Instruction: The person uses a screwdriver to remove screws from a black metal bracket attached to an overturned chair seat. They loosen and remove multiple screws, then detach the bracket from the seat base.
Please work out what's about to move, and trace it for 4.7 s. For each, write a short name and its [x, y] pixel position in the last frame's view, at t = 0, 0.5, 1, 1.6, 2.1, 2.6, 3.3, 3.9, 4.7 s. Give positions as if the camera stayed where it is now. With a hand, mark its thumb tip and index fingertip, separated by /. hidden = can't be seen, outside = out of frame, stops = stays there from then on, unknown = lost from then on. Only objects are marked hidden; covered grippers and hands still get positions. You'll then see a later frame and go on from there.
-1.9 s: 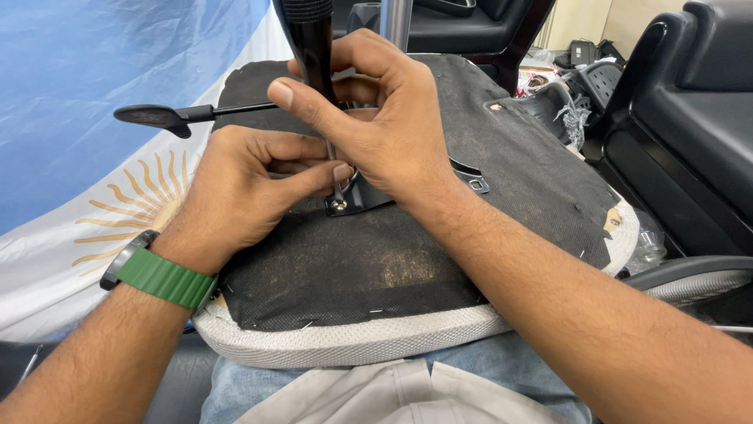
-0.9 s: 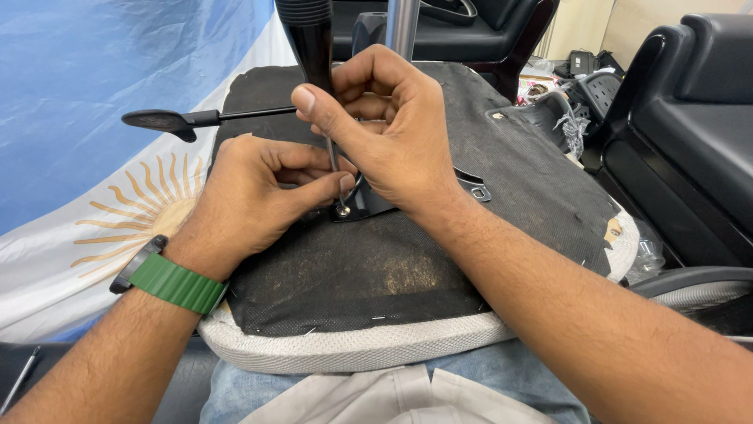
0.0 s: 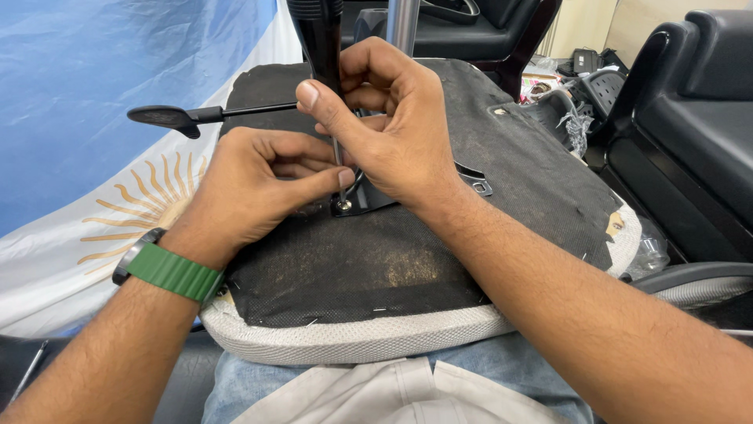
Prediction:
black-handled screwdriver: [325, 65] [339, 61] [341, 62] [342, 60] [340, 64] [330, 68] [341, 63] [354, 73] [345, 76]
left hand: [346, 180]/[345, 164] [346, 177]/[353, 158] [346, 178]/[356, 163] [348, 181]/[353, 169] [350, 184]/[350, 171] [349, 192]/[350, 177] [351, 193]/[351, 180] [345, 183]/[350, 169] [343, 194]/[351, 179]
right hand: [311, 94]/[326, 84] [338, 81]/[321, 83] [327, 80]/[328, 80] [329, 74]/outside [320, 80]/[339, 65] [313, 104]/[318, 80] [336, 107]/[346, 107] [328, 119]/[346, 107] [323, 139]/[341, 126]

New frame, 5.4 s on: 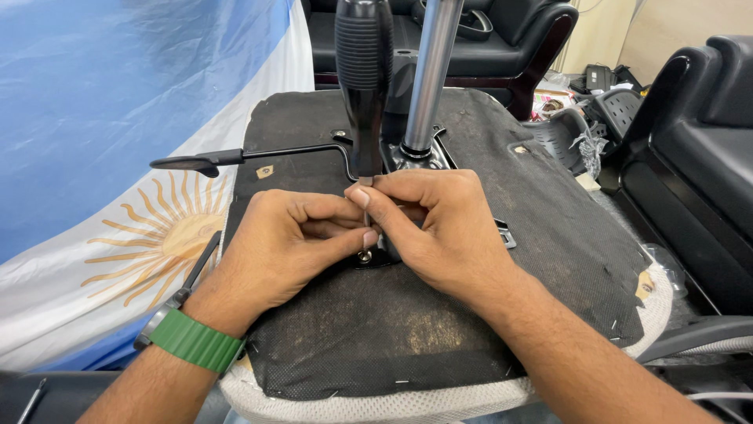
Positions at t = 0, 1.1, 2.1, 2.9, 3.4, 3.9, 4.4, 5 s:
black-handled screwdriver: [365, 122] [374, 122] [375, 118] [390, 123] [369, 128] [364, 124] [362, 127] [352, 124]
left hand: [370, 237]/[376, 221] [367, 243]/[370, 229] [363, 228]/[369, 223] [365, 241]/[366, 227] [371, 248]/[365, 233] [365, 235]/[368, 227] [365, 235]/[362, 228] [369, 239]/[359, 235]

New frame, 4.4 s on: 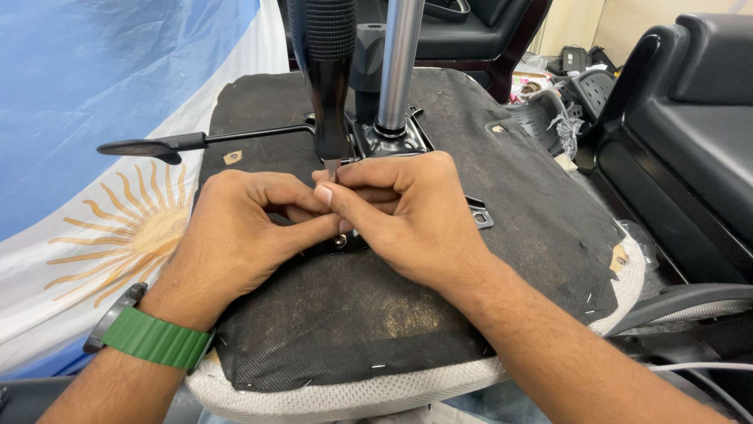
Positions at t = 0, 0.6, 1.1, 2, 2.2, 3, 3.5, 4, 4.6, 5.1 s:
black-handled screwdriver: [328, 106] [318, 103] [326, 103] [326, 103] [323, 102] [335, 99] [349, 104] [330, 102] stops
left hand: [339, 221]/[335, 214] [342, 225]/[333, 221] [343, 230]/[336, 221] [341, 233]/[332, 226] [340, 232]/[336, 223] [344, 235]/[323, 229] [342, 238]/[327, 227] [346, 235]/[331, 223] [338, 232]/[338, 220] [344, 232]/[329, 224]
right hand: [329, 190]/[327, 180] [327, 184]/[328, 179] [331, 186]/[326, 185] [325, 183]/[316, 186] [325, 187]/[320, 186] [332, 187]/[329, 190] [323, 182]/[334, 202] [327, 175]/[311, 180] [325, 177]/[327, 170] [330, 186]/[324, 175]

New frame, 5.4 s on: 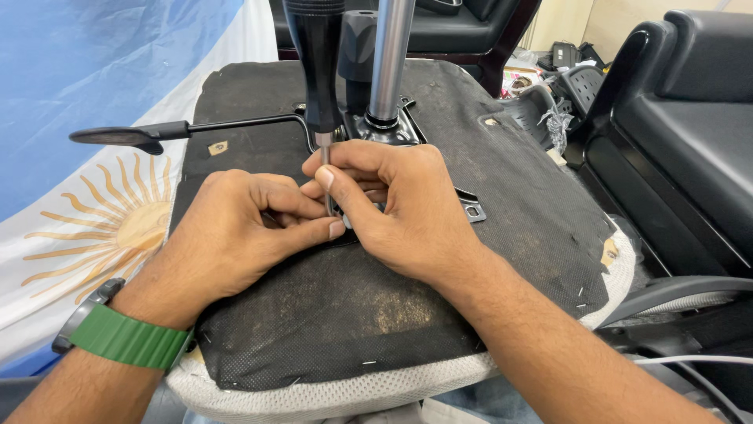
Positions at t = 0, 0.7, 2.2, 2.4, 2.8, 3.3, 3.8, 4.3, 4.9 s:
black-handled screwdriver: [321, 85] [315, 91] [354, 92] [352, 86] [333, 85] [339, 73] [277, 84] [307, 69] [315, 69]
left hand: [337, 229]/[328, 220] [336, 232]/[323, 223] [333, 231]/[326, 222] [332, 230]/[323, 224] [330, 233]/[322, 226] [320, 236]/[314, 227] [311, 233]/[314, 221] [314, 229]/[313, 223] [328, 222]/[322, 221]
right hand: [327, 176]/[313, 166] [319, 179]/[325, 173] [336, 164]/[324, 157] [332, 163]/[324, 158] [326, 165]/[321, 158] [329, 168]/[331, 164] [314, 179]/[321, 172] stops

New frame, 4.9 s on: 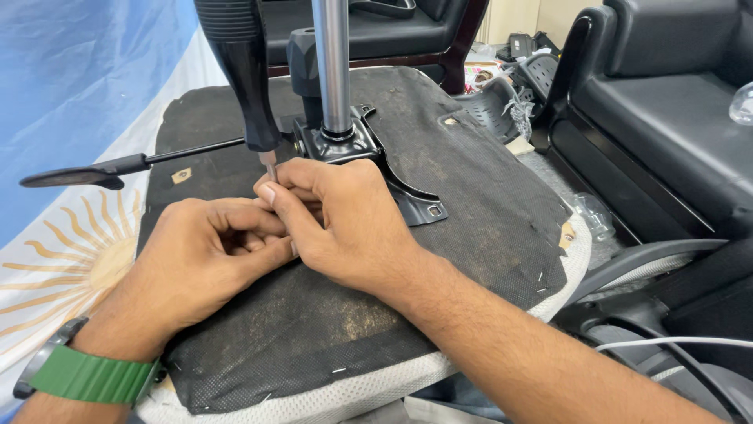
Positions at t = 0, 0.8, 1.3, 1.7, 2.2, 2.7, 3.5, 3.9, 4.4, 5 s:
black-handled screwdriver: [253, 101] [251, 106] [289, 114] [266, 113] [278, 110] [275, 112] [326, 89] [321, 91] [317, 93] [314, 246]
silver screw: hidden [294, 246] [293, 246] [292, 247] [291, 247] [294, 246] [296, 248] [294, 245] [280, 221] [167, 243]
left hand: [292, 243]/[288, 242] [283, 247]/[291, 238] [295, 249]/[295, 243] [293, 251]/[297, 241] [297, 259]/[292, 247] [297, 257]/[288, 245] [299, 256]/[303, 231] [301, 260]/[295, 236] [285, 234]/[277, 226] [152, 229]/[164, 214]
right hand: [269, 194]/[275, 199] [269, 186]/[272, 185] [263, 181]/[278, 191] [262, 179]/[259, 183] [272, 181]/[274, 194] [263, 187]/[265, 191] [298, 151]/[290, 152] [296, 151]/[290, 150] [292, 157]/[289, 157] [198, 236]/[195, 232]

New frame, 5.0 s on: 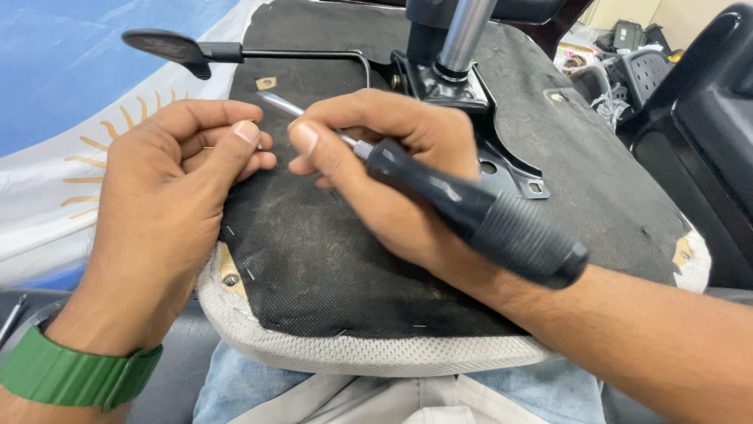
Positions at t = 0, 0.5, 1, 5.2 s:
black-handled screwdriver: [429, 188] [187, 215] [153, 250] hidden
left hand: [250, 126]/[259, 115] [126, 248]/[130, 247] [38, 365]/[31, 352] [382, 37]/[379, 41]
right hand: [313, 142]/[305, 138] [77, 217]/[114, 207] [77, 245]/[126, 230] unknown

